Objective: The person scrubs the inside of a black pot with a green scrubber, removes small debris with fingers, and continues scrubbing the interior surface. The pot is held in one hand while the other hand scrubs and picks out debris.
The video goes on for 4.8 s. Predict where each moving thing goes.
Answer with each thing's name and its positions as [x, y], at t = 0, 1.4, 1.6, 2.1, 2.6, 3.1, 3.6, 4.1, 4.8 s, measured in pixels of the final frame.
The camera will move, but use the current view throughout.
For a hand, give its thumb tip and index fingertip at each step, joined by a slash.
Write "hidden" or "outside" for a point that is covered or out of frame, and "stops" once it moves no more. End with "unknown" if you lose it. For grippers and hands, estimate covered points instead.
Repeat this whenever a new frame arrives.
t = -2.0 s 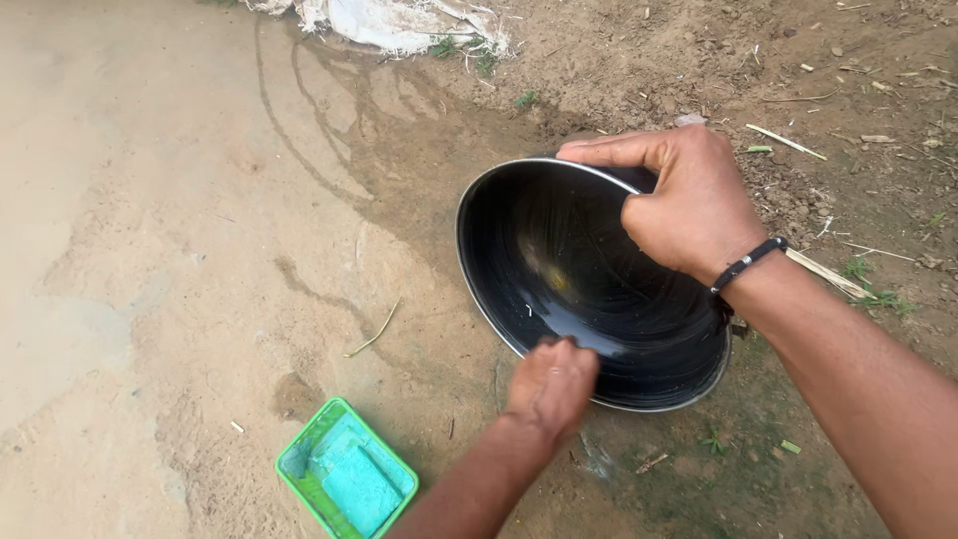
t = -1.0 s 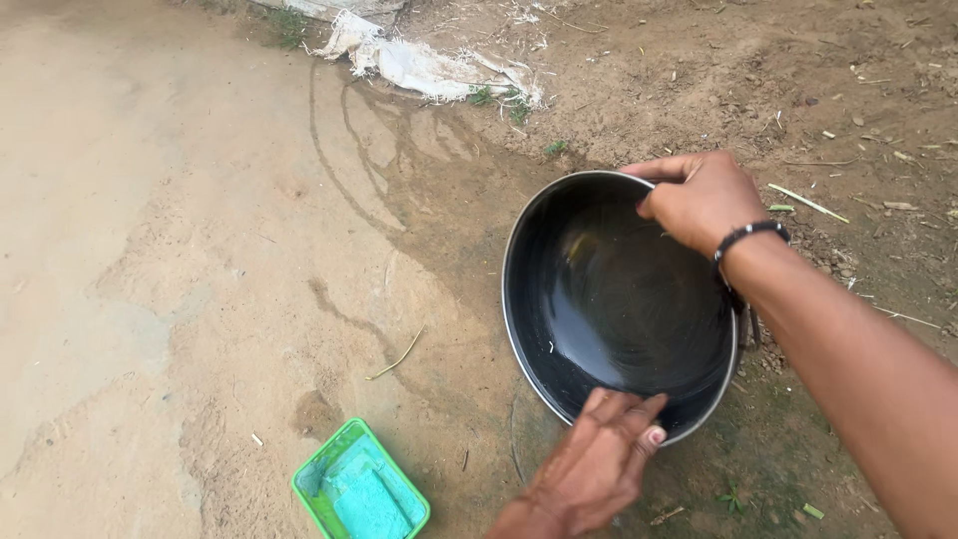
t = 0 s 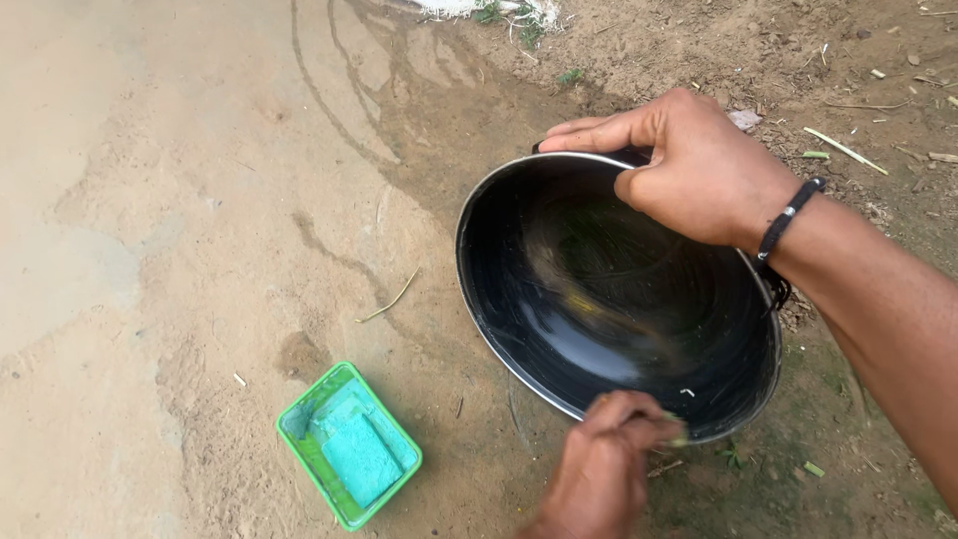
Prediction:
black pot: [617, 296] [598, 295] [598, 297] [600, 293] [606, 290] [599, 289] [595, 299] [595, 297] [598, 304]
green scrubber: [674, 434] [615, 427] [598, 424] [554, 416] [527, 353] [574, 382] [623, 414] [604, 393] [577, 364]
left hand: [612, 439]/[661, 423] [551, 407]/[566, 416] [504, 371]/[516, 368] [546, 395]/[539, 411] [506, 374]/[513, 370] [516, 369]/[509, 359] [569, 395]/[576, 405] [602, 399]/[596, 409] [555, 382]/[564, 346]
right hand: [628, 188]/[546, 148] [603, 202]/[522, 168] [604, 209]/[518, 175] [619, 213]/[520, 178] [609, 205]/[518, 167] [608, 208]/[513, 171] [591, 211]/[508, 178] [585, 216]/[518, 185] [581, 204]/[515, 167]

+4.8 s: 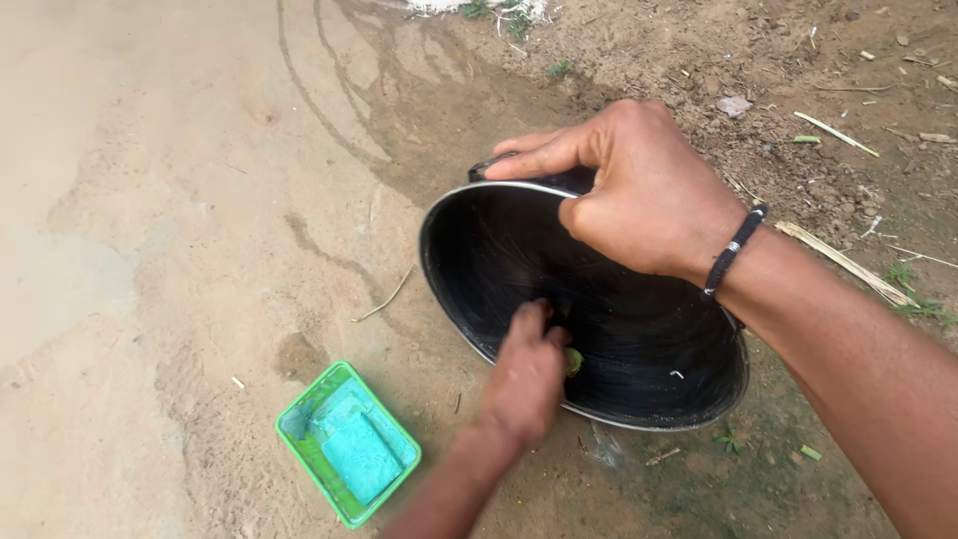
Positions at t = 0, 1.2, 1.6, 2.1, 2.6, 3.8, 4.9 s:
black pot: [584, 304] [546, 243] [540, 249] [535, 251] [530, 250] [530, 253] [521, 253]
green scrubber: [570, 361] [533, 369] [532, 378] [469, 314] hidden hidden hidden
left hand: [549, 381]/[557, 343] [496, 372]/[527, 345] [485, 380]/[503, 353] [439, 316]/[457, 305] [450, 323]/[465, 323] [517, 364]/[529, 370] [559, 342]/[570, 358]
right hand: [562, 202]/[493, 168] [568, 154]/[484, 118] [547, 155]/[466, 124] [546, 155]/[463, 124] [542, 153]/[458, 125] [549, 162]/[451, 129] [550, 158]/[456, 126]

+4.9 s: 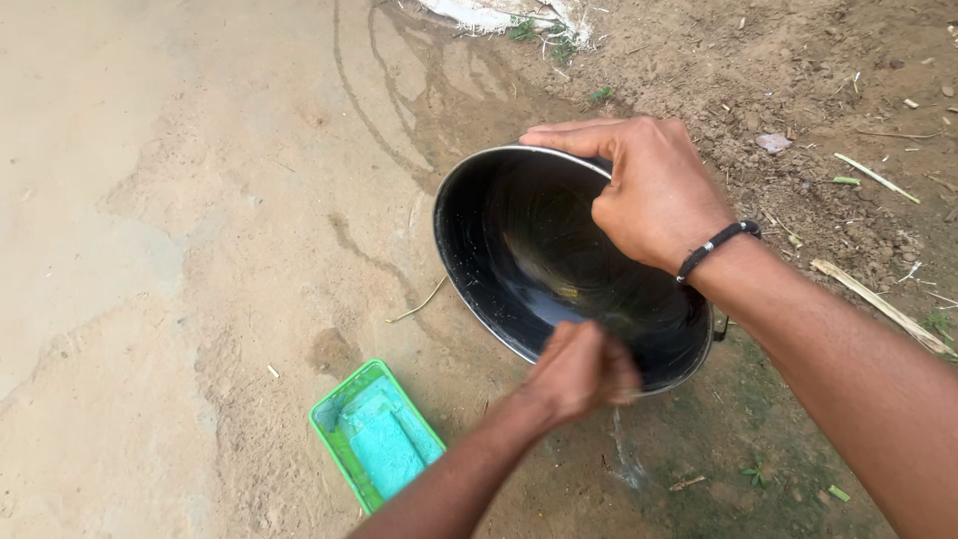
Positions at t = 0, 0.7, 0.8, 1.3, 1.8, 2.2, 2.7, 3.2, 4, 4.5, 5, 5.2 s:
black pot: [573, 269] [571, 271] [572, 271] [569, 272] [566, 267] [563, 266] [565, 267] [571, 268] [630, 264] [624, 264] stops
green scrubber: hidden hidden hidden hidden hidden hidden hidden hidden [736, 281] [726, 274] [610, 324] [514, 276]
left hand: [591, 363]/[602, 381] [538, 340]/[541, 340] [554, 347]/[562, 348] [597, 355]/[596, 362] [621, 361]/[616, 369] [516, 326]/[529, 313] [466, 291]/[475, 285] [682, 384]/[673, 353] [597, 295]/[594, 299] [731, 274]/[703, 242] [592, 306]/[611, 295] [493, 290]/[516, 277]
right hand: [611, 181]/[525, 144] [613, 187]/[531, 148] [614, 188]/[531, 147] [604, 191]/[529, 153] [608, 186]/[526, 150] [595, 187]/[526, 148] [602, 190]/[528, 150] [609, 187]/[543, 142] [688, 195]/[620, 192] [646, 173]/[609, 155] [675, 199]/[604, 129] [678, 191]/[604, 128]

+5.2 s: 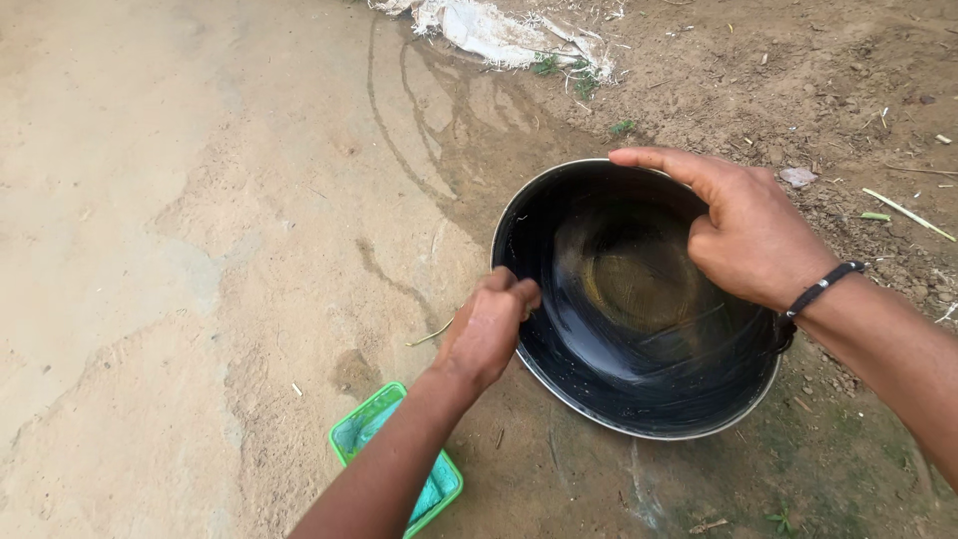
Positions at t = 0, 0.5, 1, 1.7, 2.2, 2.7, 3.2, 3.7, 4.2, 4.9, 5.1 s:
black pot: [636, 298] [636, 301] [633, 297] [633, 300] [632, 300] [635, 297] [628, 297] [636, 289] [625, 292] [662, 350] [650, 323]
green scrubber: [530, 307] hidden hidden hidden hidden [557, 381] hidden hidden hidden [621, 304] [701, 258]
left hand: [509, 320]/[532, 308] [512, 363]/[529, 357] [505, 359]/[527, 355] [505, 360]/[520, 351] [505, 348]/[522, 346] [537, 375]/[557, 375] [489, 330]/[501, 330] [508, 342]/[516, 343] [540, 396]/[560, 393] [602, 284]/[609, 276] [652, 239]/[658, 223]
right hand: [693, 228]/[617, 167] [687, 224]/[606, 165] [699, 225]/[612, 165] [697, 225]/[609, 166] [695, 228]/[609, 166] [690, 218]/[608, 156] [684, 214]/[592, 166] [674, 217]/[604, 161] [691, 221]/[602, 163] [757, 349]/[741, 262] [770, 296]/[728, 230]

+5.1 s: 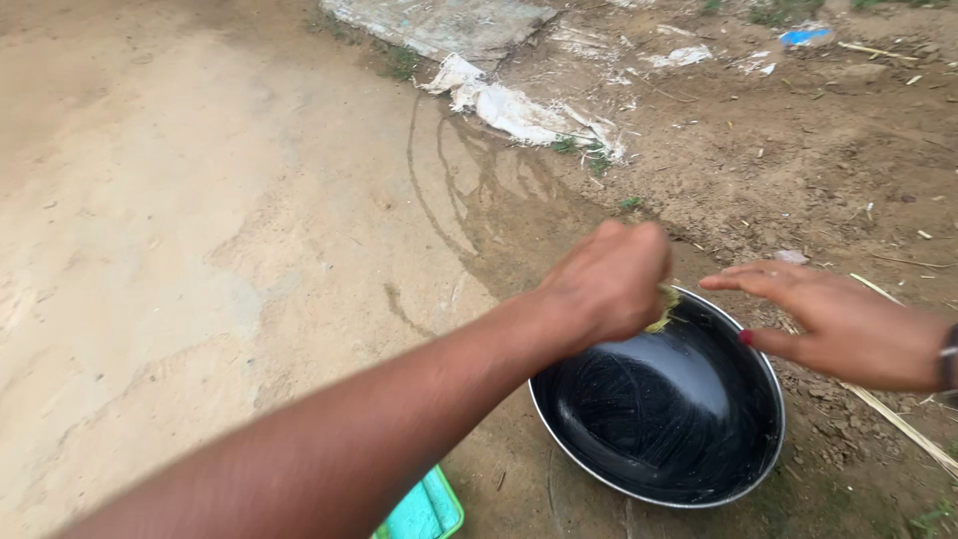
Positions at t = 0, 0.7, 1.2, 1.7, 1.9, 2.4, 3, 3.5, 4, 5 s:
green scrubber: [663, 307] [658, 276] [670, 335] [612, 315] [612, 315] hidden hidden hidden hidden hidden
thin twig: hidden hidden hidden [479, 275] [588, 264] [689, 260] [655, 323] [666, 305] [675, 318] [685, 327]
left hand: [639, 293]/[646, 281] [539, 278]/[534, 287] [465, 344]/[447, 336] [475, 291]/[471, 292] [565, 283]/[575, 259] [669, 275]/[670, 273] [647, 325]/[636, 322] [663, 312]/[640, 312] [661, 303]/[666, 309] [650, 308]/[646, 313]
right hand: [744, 350]/[711, 291] [643, 309]/[633, 298] [668, 371]/[647, 354] [641, 325]/[630, 318] [656, 280]/[645, 285] [697, 289]/[685, 308] [687, 344]/[679, 348] [678, 323]/[682, 328] [673, 323]/[669, 325] [685, 349]/[684, 350]

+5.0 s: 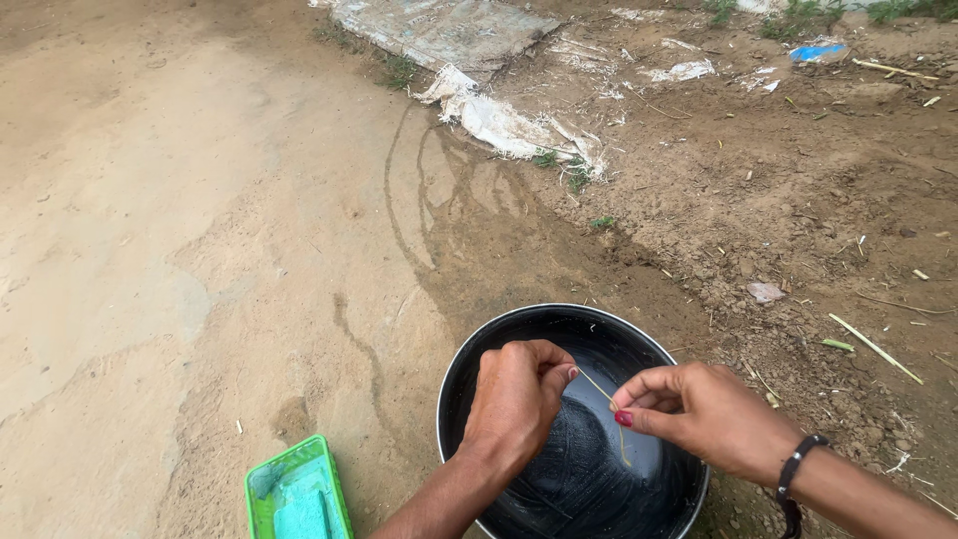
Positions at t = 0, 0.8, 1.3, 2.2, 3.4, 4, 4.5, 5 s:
thin twig: [608, 398] [653, 420] [646, 430] [611, 393] [612, 391] [658, 351] [635, 401] [634, 415]
short twig fragment: hidden hidden hidden hidden hidden [538, 297] [434, 321] [434, 321]
left hand: [571, 372]/[571, 375] [613, 375]/[607, 370] [603, 383]/[600, 379] [606, 393]/[602, 393] [594, 387]/[591, 392] [501, 302]/[508, 310] [573, 391]/[597, 371] [622, 429]/[614, 425]
right hand: [613, 420]/[618, 418] [620, 380]/[629, 388] [612, 383]/[612, 400] [618, 396]/[617, 405] [621, 390]/[600, 382] [705, 375]/[700, 378] [665, 405]/[660, 390] [658, 418]/[664, 398]

